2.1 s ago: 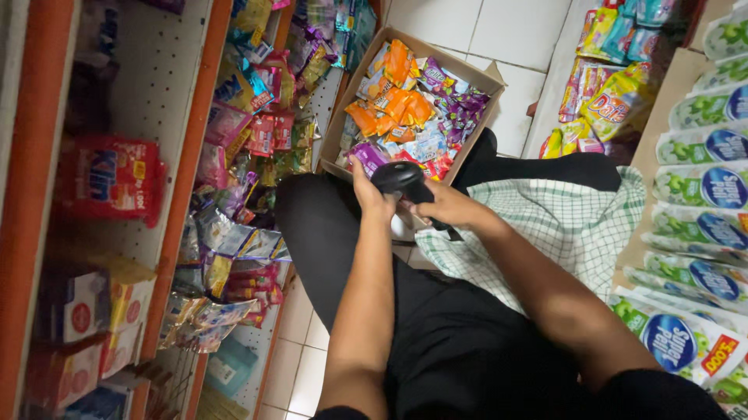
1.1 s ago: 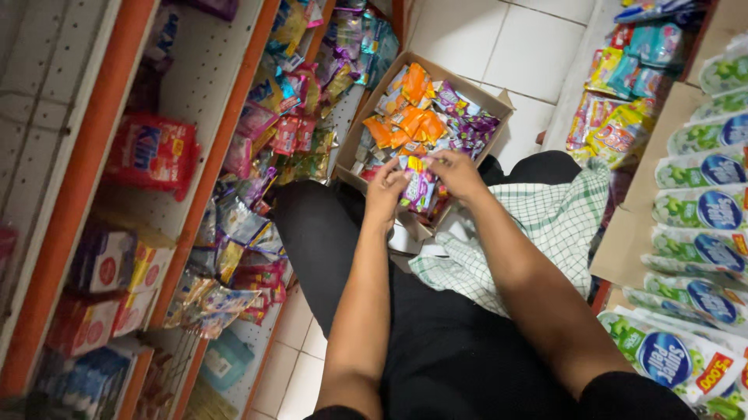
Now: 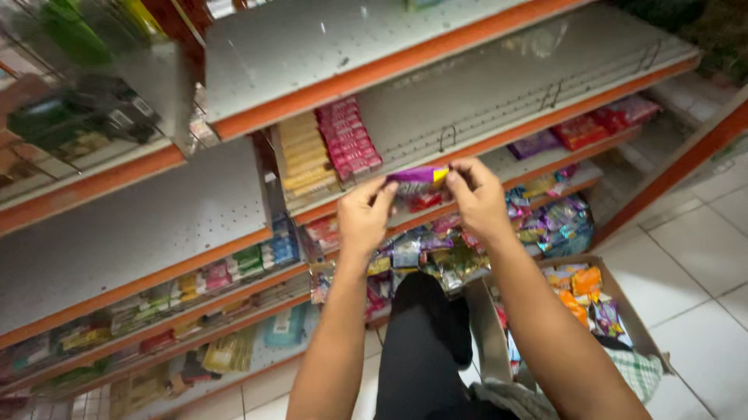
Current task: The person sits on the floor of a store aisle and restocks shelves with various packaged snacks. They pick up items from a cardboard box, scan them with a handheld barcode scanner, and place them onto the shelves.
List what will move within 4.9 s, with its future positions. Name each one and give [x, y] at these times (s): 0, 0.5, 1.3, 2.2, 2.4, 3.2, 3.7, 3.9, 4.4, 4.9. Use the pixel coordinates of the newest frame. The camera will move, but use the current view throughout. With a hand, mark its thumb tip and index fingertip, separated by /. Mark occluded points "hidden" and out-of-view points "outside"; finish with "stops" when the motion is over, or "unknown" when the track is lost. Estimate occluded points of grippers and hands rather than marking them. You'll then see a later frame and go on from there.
purple Jelita packet: [418, 178] outside outside outside hidden hidden hidden hidden hidden hidden
purple Jelita packet: [614, 269] [614, 269] [614, 269] [614, 269] [614, 269] [614, 269] [614, 269] [617, 271] [608, 271] [564, 262]
left hand: [393, 186]/[392, 177] [330, 6]/outside outside outside outside [556, 322]/[549, 321] [584, 283]/[578, 274] [591, 286]/[587, 275] [587, 278]/[580, 277] [534, 266]/[533, 271]
right hand: [451, 175]/[448, 170] outside [374, 3]/outside [369, 11]/outside [411, 63]/[404, 51] [565, 303]/[564, 307] [580, 308]/[576, 309] [582, 309]/[579, 310] [576, 309]/[574, 313] [536, 376]/[541, 376]

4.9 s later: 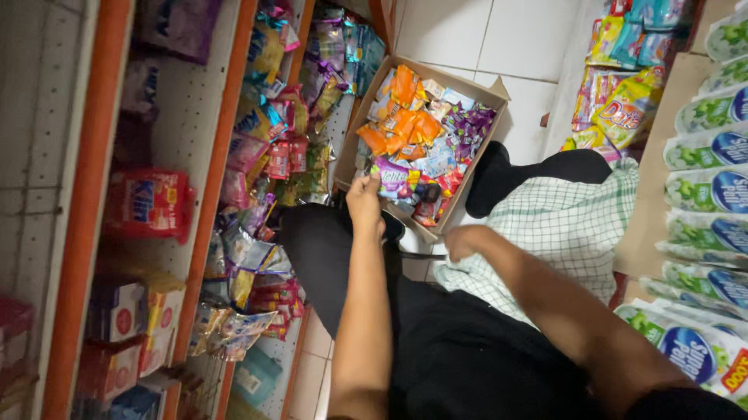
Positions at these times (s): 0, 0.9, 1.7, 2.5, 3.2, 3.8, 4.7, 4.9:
purple Jelita packet: [394, 178] [409, 201] [411, 216] [411, 216] [411, 218] [411, 217] [406, 212] [389, 197]
white and green checkered cloth: [549, 233] [534, 240] [533, 244] [534, 242] stops
left hand: [376, 178]/[379, 184] [419, 198]/[418, 202] [405, 192]/[406, 192] [407, 192]/[408, 191] [411, 190]/[411, 192] [407, 187]/[409, 187] [392, 181]/[401, 176] [388, 180]/[414, 176]
right hand: [453, 259]/[455, 248] [424, 193]/[440, 199] [423, 208]/[426, 204] [424, 209]/[428, 204] [425, 207]/[428, 203] [424, 206]/[427, 201] [435, 187]/[433, 194] [403, 225]/[403, 195]

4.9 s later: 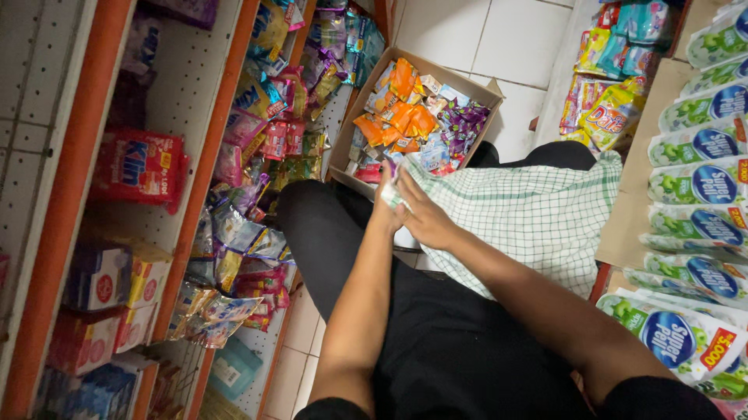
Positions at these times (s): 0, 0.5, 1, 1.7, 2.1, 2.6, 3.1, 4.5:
purple Jelita packet: [392, 170] [391, 165] [422, 189] [426, 189] [430, 195] [422, 192] [428, 194] [431, 202]
left hand: [386, 164]/[411, 161] [386, 167]/[409, 161] [417, 174]/[428, 172] [423, 175]/[434, 182] [439, 191]/[440, 183] [425, 176]/[428, 174] [428, 179]/[430, 172] [440, 189]/[435, 166]
right hand: [400, 205]/[401, 178] [398, 199]/[398, 173] [426, 163]/[429, 161] [440, 157]/[436, 165] [450, 144]/[443, 153] [430, 172]/[430, 168] [435, 160]/[440, 164] [431, 176]/[431, 172]

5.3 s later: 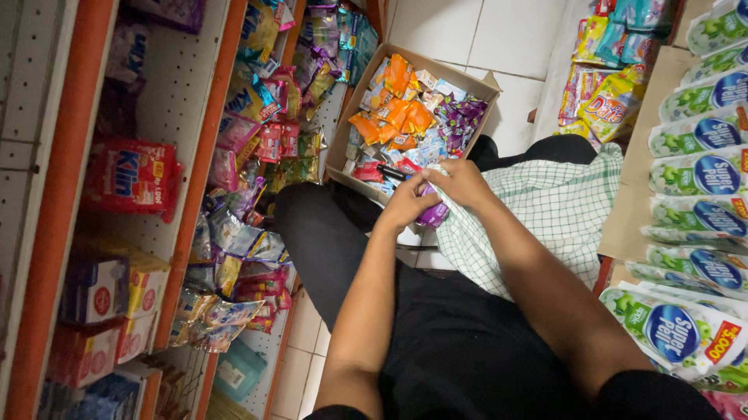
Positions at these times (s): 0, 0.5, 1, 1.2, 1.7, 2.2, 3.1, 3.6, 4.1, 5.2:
purple Jelita packet: [432, 208] [432, 206] [427, 196] [423, 195] [407, 186] [401, 178] [389, 165] [380, 164] [377, 163] [385, 157]
white and green checkered cloth: [534, 215] [534, 215] [535, 217] [537, 215] [533, 217] [521, 215] [516, 212] [505, 213] [514, 212] [515, 214]
left hand: [439, 197]/[439, 178] [437, 193]/[436, 176] [429, 183]/[430, 175] [425, 181]/[427, 174] [402, 171]/[411, 172] [392, 167]/[402, 167] [388, 163]/[398, 164] [373, 154]/[395, 156] [363, 153]/[387, 160] [358, 154]/[384, 151]
right hand: [428, 175]/[432, 173] [431, 175]/[436, 167] [434, 172]/[436, 171] [434, 173]/[436, 166] [420, 185]/[421, 166] [404, 203]/[402, 173] [403, 196]/[402, 170] [393, 194]/[394, 168] [390, 205]/[388, 178] [388, 205]/[392, 165]

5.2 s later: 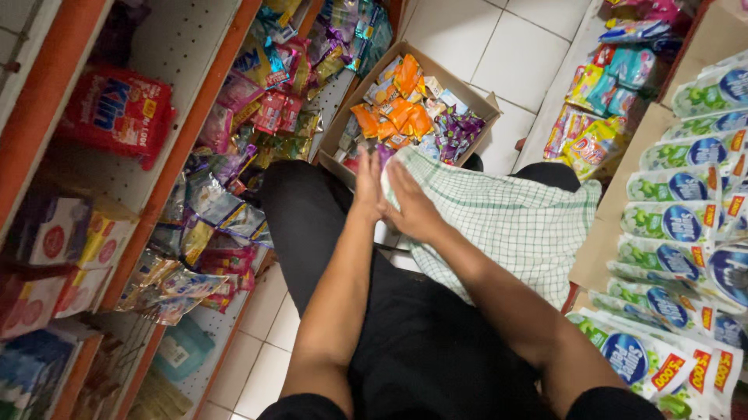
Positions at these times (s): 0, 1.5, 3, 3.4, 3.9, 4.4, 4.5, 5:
purple Jelita packet: [382, 156] [415, 180] [409, 187] [409, 181] [408, 174] [404, 167] [404, 168] hidden
left hand: [356, 149]/[381, 151] [411, 170]/[421, 172] [415, 178]/[422, 164] [423, 186]/[420, 179] [422, 178]/[419, 181] [419, 178]/[419, 173] [418, 178]/[417, 170] [374, 160]/[398, 163]
right hand: [380, 205]/[389, 166] [427, 153]/[434, 147] [421, 164]/[427, 153] [421, 164]/[427, 166] [425, 163]/[426, 179] [429, 160]/[427, 170] [427, 164]/[424, 169] [394, 195]/[390, 180]

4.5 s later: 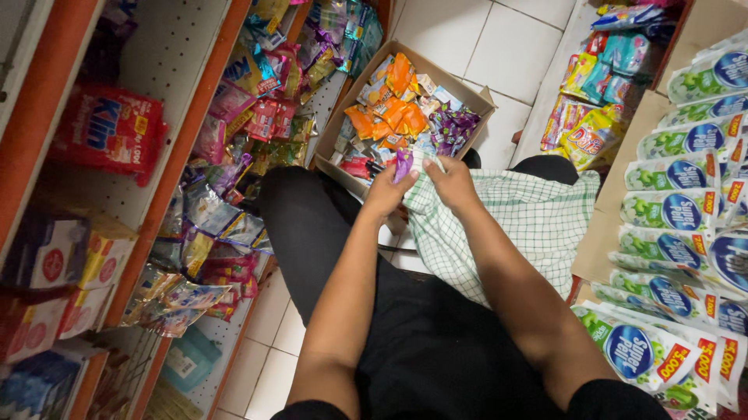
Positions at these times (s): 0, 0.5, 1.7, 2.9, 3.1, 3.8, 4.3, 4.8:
black handheld barcode scanner: [376, 168] [376, 168] [376, 168] [376, 168] [376, 168] [376, 168] [391, 133] [386, 126]
purple Jelita packet: [403, 166] hidden hidden hidden hidden [359, 155] [376, 155] [386, 157]
white and green checkered cloth: [507, 228] [504, 221] [512, 223] [508, 230] [509, 230] [526, 232] stops
left hand: [418, 175]/[417, 168] [374, 158]/[397, 160] [371, 157]/[400, 156] [396, 164]/[407, 166] [388, 162]/[396, 160] [353, 148]/[361, 144] [367, 147]/[377, 145] [376, 149]/[386, 148]
right hand: [426, 161]/[424, 166] [394, 193]/[390, 178] [397, 202]/[395, 177] [393, 193]/[398, 166] [396, 189]/[405, 163] [407, 188]/[418, 187] [401, 189]/[413, 163] [404, 161]/[404, 162]

